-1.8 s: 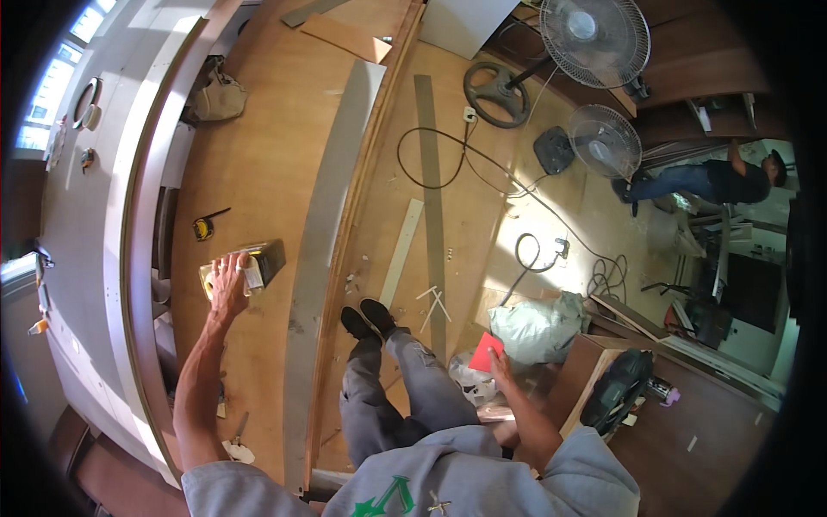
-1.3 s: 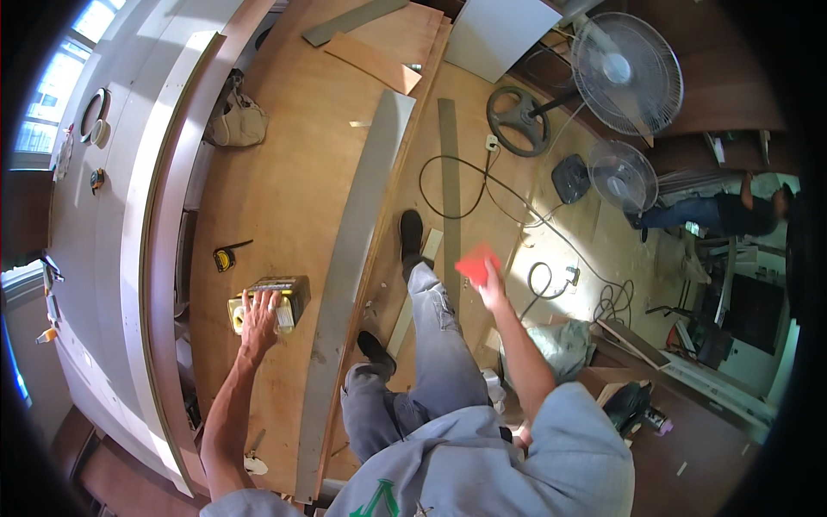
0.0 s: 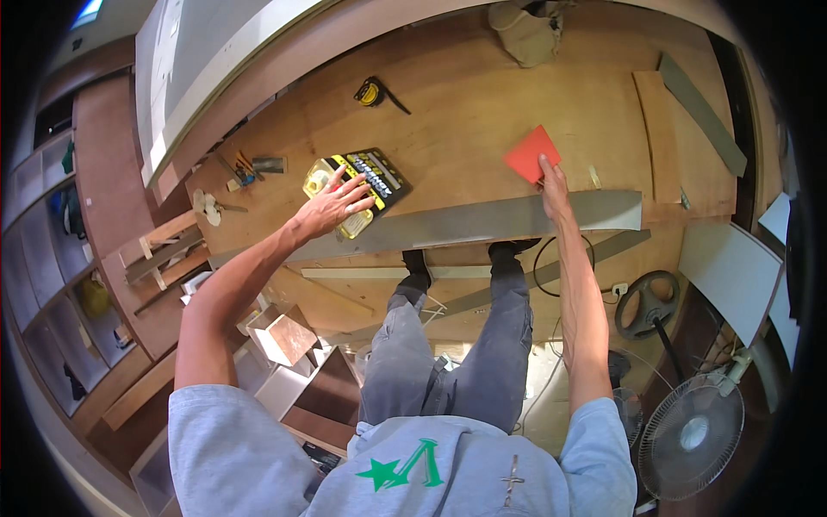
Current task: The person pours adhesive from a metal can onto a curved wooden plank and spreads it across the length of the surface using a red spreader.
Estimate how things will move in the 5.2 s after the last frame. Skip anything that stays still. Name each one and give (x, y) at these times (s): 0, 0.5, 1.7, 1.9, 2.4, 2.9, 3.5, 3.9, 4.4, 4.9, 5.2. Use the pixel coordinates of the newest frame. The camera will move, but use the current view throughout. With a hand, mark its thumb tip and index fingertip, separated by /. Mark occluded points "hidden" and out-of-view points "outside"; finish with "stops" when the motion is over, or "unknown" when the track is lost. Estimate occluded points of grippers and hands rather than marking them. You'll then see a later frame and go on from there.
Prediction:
red plastic spreader: (532, 155) (512, 146) stops
left hand: (345, 209)/(373, 198) (372, 259)/(382, 232) (340, 192)/(347, 186) stops
right hand: (541, 155)/(534, 156) (376, 178)/(368, 157) (339, 175)/(337, 166) (334, 169)/(337, 163) (330, 167)/(334, 161) (332, 162)/(336, 153) (335, 172)/(343, 164) (340, 179)/(336, 167) (323, 172)/(319, 164) (320, 160)/(320, 156) (328, 175)/(329, 168)

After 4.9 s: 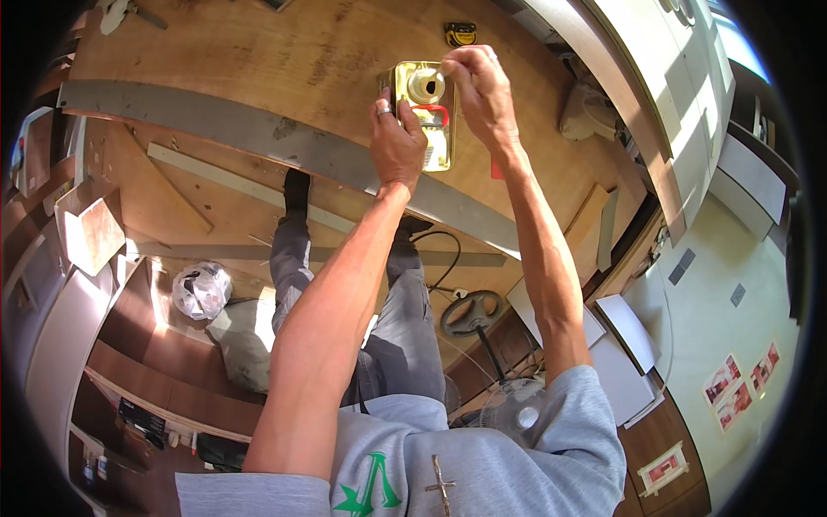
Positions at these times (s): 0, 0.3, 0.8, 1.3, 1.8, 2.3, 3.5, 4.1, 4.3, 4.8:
left hand: (404, 102)/(388, 89) (404, 102)/(388, 89) (405, 102)/(390, 89) (406, 102)/(392, 89) (409, 104)/(393, 91) (376, 128)/(367, 109) outside (348, 494)/(350, 466) (358, 489)/(374, 459) (346, 493)/(364, 449)
right hand: (449, 65)/(448, 60) (430, 83)/(432, 75) (458, 70)/(453, 68) (444, 94)/(454, 87) (550, 21)/(522, 15) (477, 255)/(470, 261) (420, 478)/(388, 450) (379, 486)/(374, 465) (352, 485)/(373, 483) (348, 480)/(356, 479)

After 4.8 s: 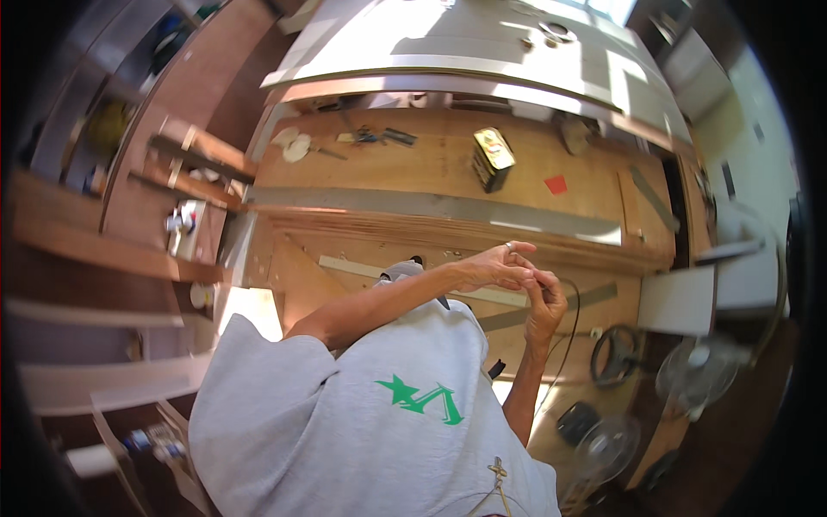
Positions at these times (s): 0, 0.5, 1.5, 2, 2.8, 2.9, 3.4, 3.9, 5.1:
left hand: (529, 265)/(531, 250) (405, 177)/(401, 159) (156, 197)/(162, 196) (198, 253)/(199, 257) (192, 243)/(194, 244) (190, 243)/(200, 248) (209, 247)/(211, 247) (202, 250)/(207, 254) (440, 200)/(437, 201)
right hand: (530, 279)/(535, 270) (409, 163)/(397, 169) (388, 165)/(390, 167) (386, 167)/(388, 168) (386, 178)/(388, 179) (386, 179)/(388, 180) (384, 183)/(385, 186) (384, 184)/(388, 192) (559, 182)/(554, 194)

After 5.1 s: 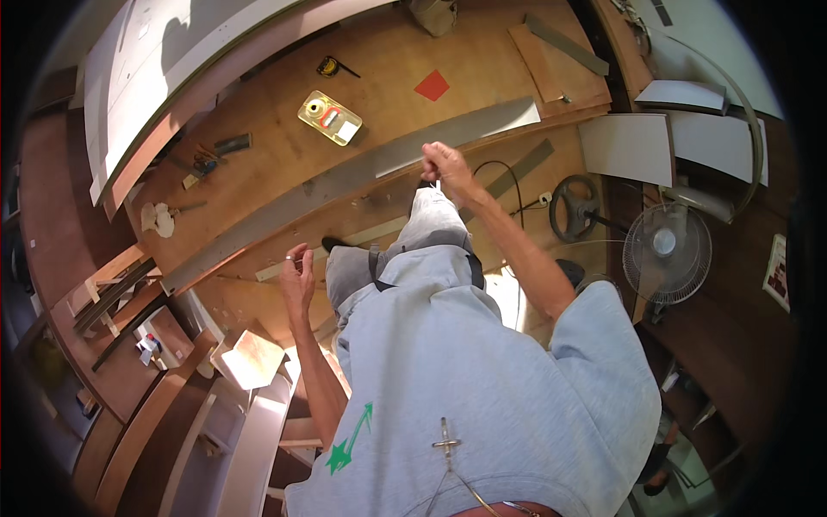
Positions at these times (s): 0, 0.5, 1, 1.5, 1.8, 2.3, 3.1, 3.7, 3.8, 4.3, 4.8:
black and gold metal adhesive can: (331, 119) (331, 119) (331, 119) (331, 119) (331, 119) (317, 111) (420, 152) (497, 115) (503, 112) (510, 106) (521, 102)
red plastic spreader: (432, 87) (432, 87) (432, 87) (432, 87) (432, 88) (450, 127) (527, 128) (534, 116) stops
long grey laminate plank: (342, 178) (342, 178) (379, 168) (384, 145) stops
left hand: (308, 252)/(306, 247) (361, 215)/(355, 213) (373, 190)/(367, 187) (383, 194)/(365, 195) (378, 128)/(373, 144) (323, 133)/(302, 134) (402, 190)/(379, 164) (471, 143)/(453, 119) (476, 136)/(458, 112) (481, 123)/(469, 95) (497, 115)/(484, 93)
right hand: (431, 141)/(431, 160) (488, 198)/(497, 200) (504, 105)/(509, 101) (471, 95)/(475, 86) (434, 102)/(452, 82) (449, 133)/(451, 131) (528, 123)/(526, 125) stops

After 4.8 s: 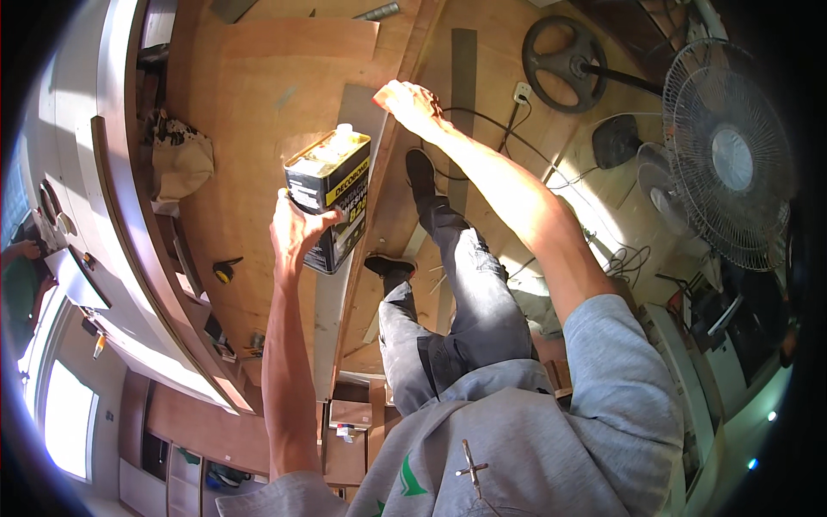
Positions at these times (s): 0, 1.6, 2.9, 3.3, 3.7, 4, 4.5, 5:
black and gold metal adhesive can: (328, 191) (328, 262) (322, 360) (318, 368) (314, 371) (306, 371) (271, 384) (228, 363)
red plastic spreader: (384, 98) (379, 117) (336, 260) (334, 295) (331, 291) (344, 256) (363, 178) (361, 154)
left hand: (338, 213)/(301, 196) (342, 269)/(306, 252) (353, 342)/(323, 334) (355, 340)/(323, 331) (353, 340)/(321, 332) (347, 341)/(313, 333) (309, 338)/(284, 336) (257, 293)/(238, 299)
right hand: (387, 100)/(386, 99) (388, 118)/(382, 114) (348, 251)/(342, 243) (345, 284)/(338, 283) (343, 278)/(335, 277) (360, 241)/(352, 240) (383, 167)/(368, 163) (396, 137)/(364, 134)

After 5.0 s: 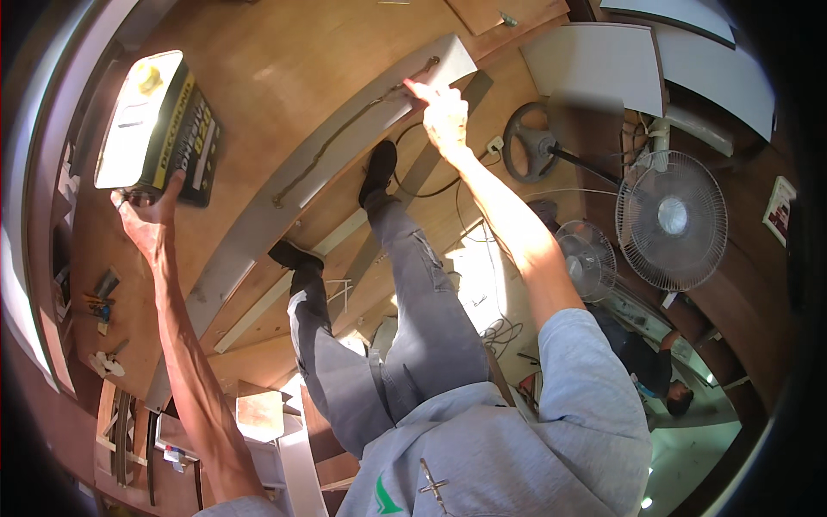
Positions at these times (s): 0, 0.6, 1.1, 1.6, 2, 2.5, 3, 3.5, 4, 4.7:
black and gold metal adhesive can: (158, 129) (168, 123) (161, 153) (188, 229) (188, 229) hidden hidden hidden hidden hidden
red plastic spreader: (415, 89) (438, 71) (449, 68) (442, 60) (463, 49) (458, 49) (432, 65) (477, 40) (478, 15) (450, 34)
long grey laminate plank: (258, 224) (258, 224) (258, 224) (258, 224) (258, 224) (275, 210) (286, 223) (300, 198) (300, 193) (309, 194)
left hand: (178, 170)/(139, 172) (198, 192)/(176, 187) (203, 194)/(187, 188) (254, 194)/(229, 206) (448, 133)/(443, 126) (435, 79)/(439, 79) (437, 83)/(432, 82) (447, 82)/(442, 80) stops
right hand: (434, 103)/(417, 80) (452, 85)/(440, 67) (474, 77)/(457, 62) (473, 63)/(464, 54) (480, 53)/(463, 50) (471, 50)/(452, 48) (449, 49)/(431, 58) (478, 28)/(466, 36) (501, 10)/(478, 20) (471, 21)/(451, 39)

